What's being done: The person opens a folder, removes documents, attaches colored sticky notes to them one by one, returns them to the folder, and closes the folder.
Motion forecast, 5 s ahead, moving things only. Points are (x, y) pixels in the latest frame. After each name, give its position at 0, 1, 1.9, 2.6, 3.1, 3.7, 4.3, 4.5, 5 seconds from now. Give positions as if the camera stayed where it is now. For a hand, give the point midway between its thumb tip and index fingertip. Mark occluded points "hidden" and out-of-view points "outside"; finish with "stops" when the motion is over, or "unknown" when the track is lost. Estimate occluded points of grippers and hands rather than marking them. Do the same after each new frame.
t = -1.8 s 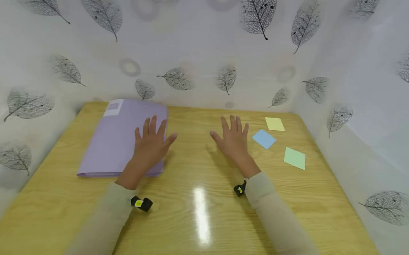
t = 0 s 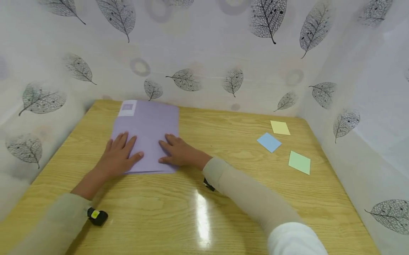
purple folder: (147, 137) (187, 141) (209, 145) (209, 144) (209, 144) (210, 143) (212, 142) (212, 140) (210, 135)

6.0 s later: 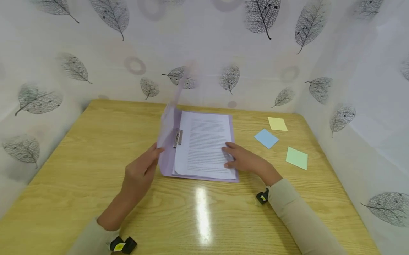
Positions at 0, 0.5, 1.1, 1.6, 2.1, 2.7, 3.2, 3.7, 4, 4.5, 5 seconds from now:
purple folder: (171, 136) (165, 137) (163, 138) (163, 140) (162, 140) (163, 129) (162, 131) (165, 130) (164, 130) (164, 130) (162, 125)
left hand: (160, 153) (136, 155) (118, 157) (122, 159) (153, 151) (175, 142) (179, 144) (180, 144) (178, 145) (178, 146) (175, 136)

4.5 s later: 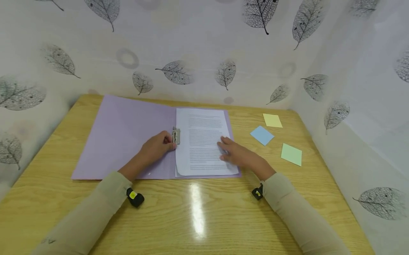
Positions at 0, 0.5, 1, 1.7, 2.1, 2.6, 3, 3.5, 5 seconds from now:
purple folder: (158, 127) (156, 122) (148, 125) (161, 141) (162, 141) (161, 142) (161, 144) (159, 128) (158, 140)
left hand: (173, 144) (170, 134) (172, 130) (171, 116) (173, 118) (173, 119) (172, 120) (163, 137) (136, 161)

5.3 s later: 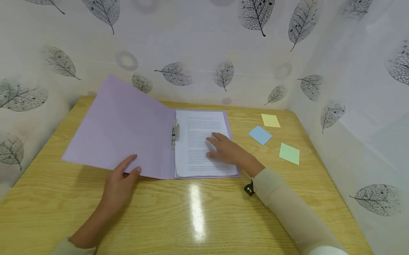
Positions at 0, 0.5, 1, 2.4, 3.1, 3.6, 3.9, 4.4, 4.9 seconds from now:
purple folder: (157, 140) (152, 140) (136, 139) (77, 125) (71, 122) stops
stack of printed documents: (203, 142) (205, 143) hidden hidden (215, 144) stops
left hand: (137, 160) (128, 159) (105, 158) (28, 137) (18, 135) (38, 150) (124, 147) (192, 152) (191, 155)

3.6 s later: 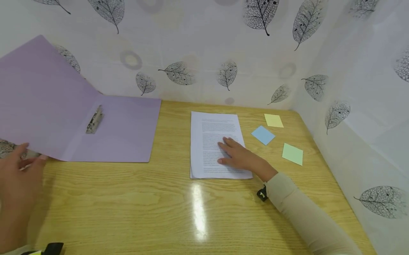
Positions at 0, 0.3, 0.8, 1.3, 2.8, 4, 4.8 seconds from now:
stack of printed documents: (218, 144) (218, 144) (218, 143) (218, 143) (209, 153) stops
left hand: (44, 148) (128, 145) (195, 151) (194, 154) (182, 168) stops

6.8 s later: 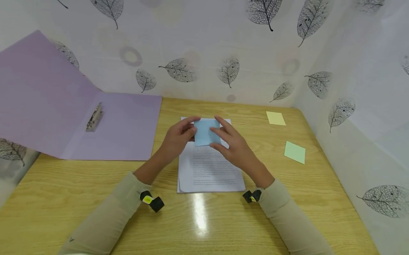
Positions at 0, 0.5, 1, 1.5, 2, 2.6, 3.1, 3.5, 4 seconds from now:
blue sticky note pad: (206, 132) (212, 137) (212, 143) (212, 144) (211, 142) (205, 137) (162, 158) (134, 178) (127, 184)
single blue sticky note: hidden hidden hidden (215, 134) (225, 129) (233, 120) (234, 119) (232, 121) (229, 123)
left hand: (199, 123) (204, 128) (207, 132) (206, 130) (203, 130) (195, 128) (153, 147) (127, 166) (120, 170)
right hand: (211, 138) (220, 130) (214, 135) (219, 132) (230, 125) (242, 119) (242, 117) (240, 119) (237, 120)

